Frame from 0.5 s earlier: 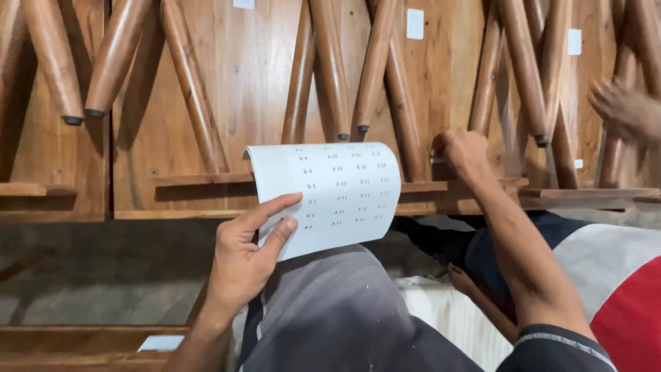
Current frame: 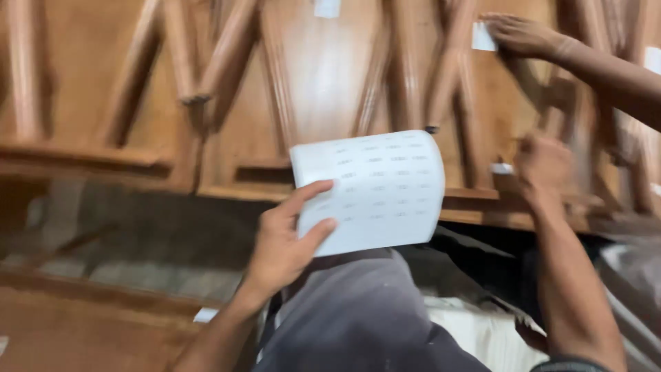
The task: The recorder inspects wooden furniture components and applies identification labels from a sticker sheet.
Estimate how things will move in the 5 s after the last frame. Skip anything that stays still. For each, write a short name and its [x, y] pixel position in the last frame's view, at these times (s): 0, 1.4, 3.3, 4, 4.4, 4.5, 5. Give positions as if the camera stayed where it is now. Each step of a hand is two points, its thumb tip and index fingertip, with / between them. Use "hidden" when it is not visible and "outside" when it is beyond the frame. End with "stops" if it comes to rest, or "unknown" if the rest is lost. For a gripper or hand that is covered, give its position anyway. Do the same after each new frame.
white sticker sheet: [370, 193] [17, 34] [331, 79] [223, 58] [200, 63] [192, 57] [170, 56]
left hand: [331, 220]/[329, 187] [39, 143]/[34, 106] [275, 137]/[298, 122] [177, 110]/[173, 71] [156, 110]/[150, 69] [148, 105]/[142, 63] [115, 103]/[107, 61]
right hand: [518, 152]/[519, 152] [360, 178]/[413, 179] [255, 297]/[259, 292] [253, 196]/[285, 179] [259, 200]/[273, 192] [282, 198]/[293, 188] [295, 275]/[299, 272]

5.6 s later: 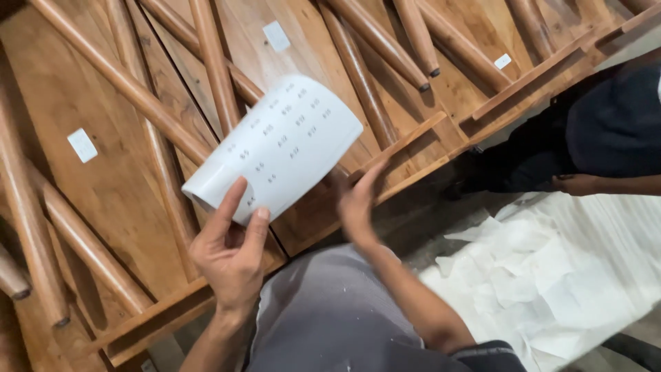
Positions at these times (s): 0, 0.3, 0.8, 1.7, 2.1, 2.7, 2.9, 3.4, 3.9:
white sticker sheet: [275, 148] [277, 149] [313, 173] [326, 177] [325, 175] [304, 192] [225, 162] [297, 146] [297, 122]
small white label sticker: hidden hidden hidden hidden hidden [386, 194] [404, 186] hidden hidden
left hand: [259, 211]/[238, 181] [269, 213]/[247, 184] [311, 205]/[298, 167] [354, 217]/[361, 175] [351, 216]/[359, 173] [300, 222]/[289, 183] [251, 208]/[253, 179] [353, 181]/[352, 172] [348, 183]/[353, 162]
right hand: [340, 172]/[388, 159] [403, 129]/[431, 120] [412, 240]/[407, 232] [366, 194]/[368, 182] [363, 200]/[367, 183] [390, 205]/[393, 197] [411, 191]/[413, 186] [390, 168]/[392, 163] [389, 164]/[394, 161]

